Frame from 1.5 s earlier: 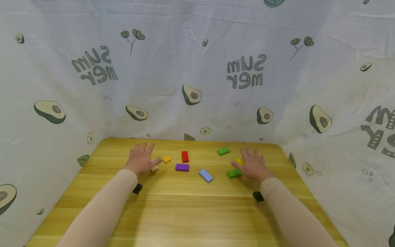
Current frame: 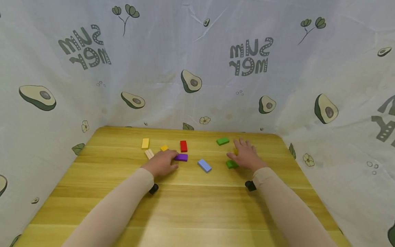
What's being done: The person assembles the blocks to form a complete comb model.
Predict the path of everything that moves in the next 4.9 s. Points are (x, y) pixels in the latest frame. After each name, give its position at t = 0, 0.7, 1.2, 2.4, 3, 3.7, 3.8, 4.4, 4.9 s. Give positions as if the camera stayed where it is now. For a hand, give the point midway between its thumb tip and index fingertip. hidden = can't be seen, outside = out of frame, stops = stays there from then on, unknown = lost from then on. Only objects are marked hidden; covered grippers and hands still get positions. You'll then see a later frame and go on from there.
green rectangular block: (223, 141) (223, 141) (221, 140) (202, 141) (196, 141) stops
right hand: (239, 147) (231, 143) (229, 143) (210, 140) (204, 140) (204, 139) (203, 139) (196, 142) (192, 143)

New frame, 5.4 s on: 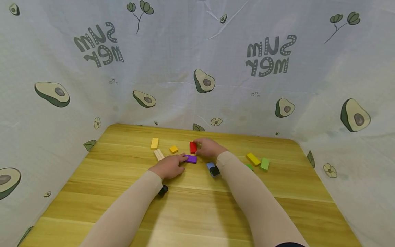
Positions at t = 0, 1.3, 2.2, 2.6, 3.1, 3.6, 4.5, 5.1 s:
red rectangular block: (193, 148) (201, 145) (208, 155) stops
right hand: (201, 148) (208, 146) (214, 156) (215, 156) (215, 155) (215, 154) (216, 155) (220, 171)

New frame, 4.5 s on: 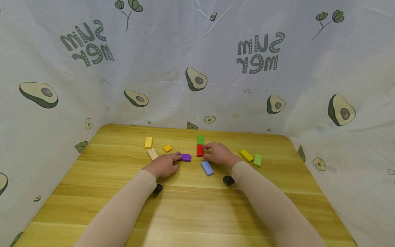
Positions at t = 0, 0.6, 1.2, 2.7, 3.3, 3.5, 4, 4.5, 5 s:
light blue rectangular block: (207, 168) (207, 168) (208, 168) (229, 167) stops
purple rectangular block: (185, 157) (185, 157) (185, 157) (188, 165) (188, 166) (189, 167) (197, 167) (199, 165) (200, 163)
right hand: (210, 153) (213, 169) (216, 170) (237, 169) stops

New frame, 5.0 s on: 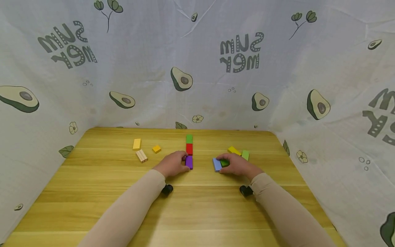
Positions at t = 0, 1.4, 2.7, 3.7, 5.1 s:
left hand: (196, 163) (195, 164) (180, 154) (162, 151) (161, 150)

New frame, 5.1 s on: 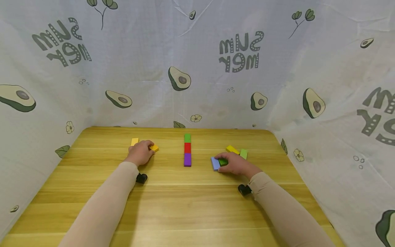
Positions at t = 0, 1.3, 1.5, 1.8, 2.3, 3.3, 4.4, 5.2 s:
small orange square block: (154, 148) (169, 159) (173, 162) (180, 168) (187, 175) (188, 172) stops
left hand: (160, 149) (176, 160) (180, 163) (187, 169) (195, 176) (194, 173) stops

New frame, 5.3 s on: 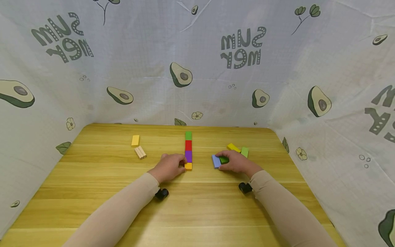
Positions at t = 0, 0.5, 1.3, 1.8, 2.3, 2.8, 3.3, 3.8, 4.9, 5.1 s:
beige rectangular block: (140, 152) (140, 152) (140, 152) (140, 152) (139, 152) (140, 152) (140, 152) (140, 152) (156, 155) (165, 160)
left hand: (194, 169) (194, 169) (183, 162) (158, 154) (146, 154) (147, 153) (147, 153) (147, 153) (163, 158) (172, 163)

